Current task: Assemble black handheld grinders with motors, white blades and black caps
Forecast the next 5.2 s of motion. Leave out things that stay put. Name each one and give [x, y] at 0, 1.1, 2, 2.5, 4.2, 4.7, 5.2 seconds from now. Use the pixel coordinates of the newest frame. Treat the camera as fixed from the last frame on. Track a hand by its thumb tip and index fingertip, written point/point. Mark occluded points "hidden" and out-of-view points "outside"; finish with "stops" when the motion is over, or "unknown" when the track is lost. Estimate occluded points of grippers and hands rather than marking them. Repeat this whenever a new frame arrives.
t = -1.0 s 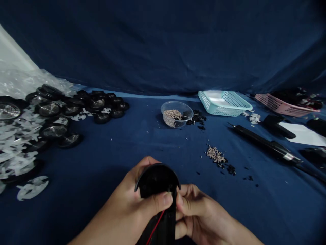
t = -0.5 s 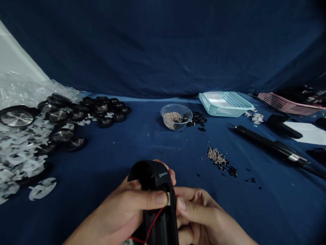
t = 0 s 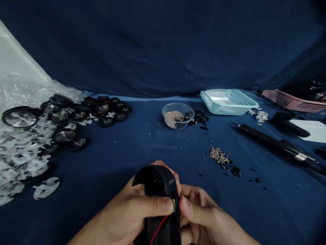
black housing half with switch: [160, 206] [157, 206] [152, 207] [158, 236] [154, 235] [160, 223] [165, 216]
left hand: [176, 203]/[174, 182] [170, 188]/[168, 176] [166, 196]/[161, 185] [151, 178]/[163, 187] [143, 195]/[158, 206] [154, 207]/[167, 198] [152, 211]/[170, 189]
right hand: [177, 200]/[165, 204] [172, 198]/[157, 199] [163, 206]/[147, 209] [168, 207]/[159, 192] unknown

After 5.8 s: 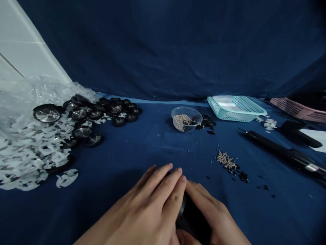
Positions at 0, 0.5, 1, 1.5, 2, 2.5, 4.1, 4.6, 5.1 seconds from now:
black housing half with switch: [190, 216] [192, 212] [191, 201] [188, 207] [190, 213] [191, 217] [194, 225] stops
left hand: [164, 217]/[190, 182] [166, 213]/[193, 183] [173, 193]/[187, 169] [172, 178]/[178, 175] [168, 185]/[178, 181] [167, 184]/[179, 185] unknown
right hand: [174, 231]/[173, 177] [182, 220]/[176, 177] [192, 205]/[182, 177] [188, 180]/[171, 216] [186, 179]/[174, 226] [189, 180]/[180, 228] [190, 192]/[166, 206] [187, 204]/[169, 225] [187, 198]/[179, 204]

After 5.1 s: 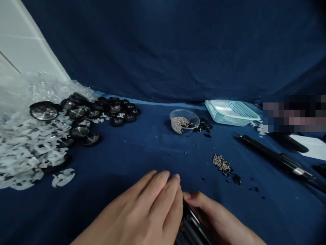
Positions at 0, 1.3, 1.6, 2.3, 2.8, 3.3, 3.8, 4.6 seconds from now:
black housing half with switch: [190, 226] [174, 197] [169, 195] [165, 194] [174, 195] [179, 193] [177, 201] [173, 194]
left hand: [177, 228]/[184, 195] [160, 188]/[169, 189] [154, 182]/[165, 181] [156, 180]/[163, 184] [164, 174]/[162, 175] [162, 175]/[166, 168] [164, 180]/[170, 179] [164, 180]/[168, 178]
right hand: [184, 199]/[176, 204] [183, 194]/[177, 196] [178, 182]/[172, 182] [173, 181]/[170, 184] [171, 170]/[169, 175] [170, 164]/[155, 188] [175, 179]/[166, 189] [171, 183]/[169, 187]

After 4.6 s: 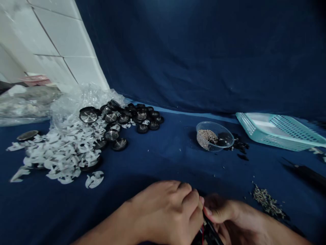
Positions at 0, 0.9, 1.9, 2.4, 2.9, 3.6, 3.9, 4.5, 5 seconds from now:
black housing half with switch: [208, 235] [211, 213] [219, 206] [300, 224] outside outside outside outside outside
left hand: [198, 213]/[199, 209] outside/[215, 190] unknown
right hand: [205, 217]/[199, 220] [220, 220]/[199, 185] [229, 213]/[216, 178] [323, 235]/[286, 191] outside outside outside outside outside

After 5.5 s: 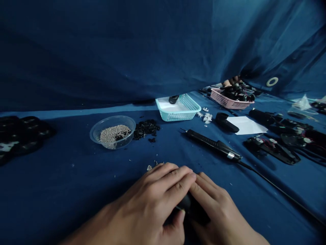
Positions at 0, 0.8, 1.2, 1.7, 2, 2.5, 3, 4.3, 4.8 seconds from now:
black housing half with switch: [191, 208] [196, 202] [196, 202] [195, 203] [197, 214] [204, 224] [202, 213] [211, 185] hidden
black housing half with motor: [172, 218] [176, 211] [178, 212] [173, 208] [170, 217] [175, 231] [170, 216] [170, 188] [170, 188]
left hand: [175, 213]/[201, 180] [182, 202]/[205, 171] [182, 201]/[205, 170] [181, 203]/[205, 171] [184, 215]/[209, 181] [183, 218]/[211, 187] [189, 219]/[207, 173] [178, 109]/[176, 108] [178, 98]/[175, 96]
right hand: [197, 214]/[175, 181] [203, 207]/[180, 174] [209, 216]/[179, 185] [202, 214]/[179, 183] [201, 222]/[181, 194] [202, 221]/[182, 201] [204, 220]/[182, 181] [206, 197]/[205, 162] unknown

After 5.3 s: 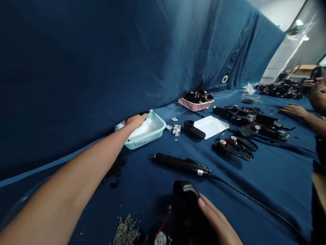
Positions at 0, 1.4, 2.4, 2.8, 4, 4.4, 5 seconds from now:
black housing half with motor: [159, 237] outside hidden hidden hidden hidden hidden

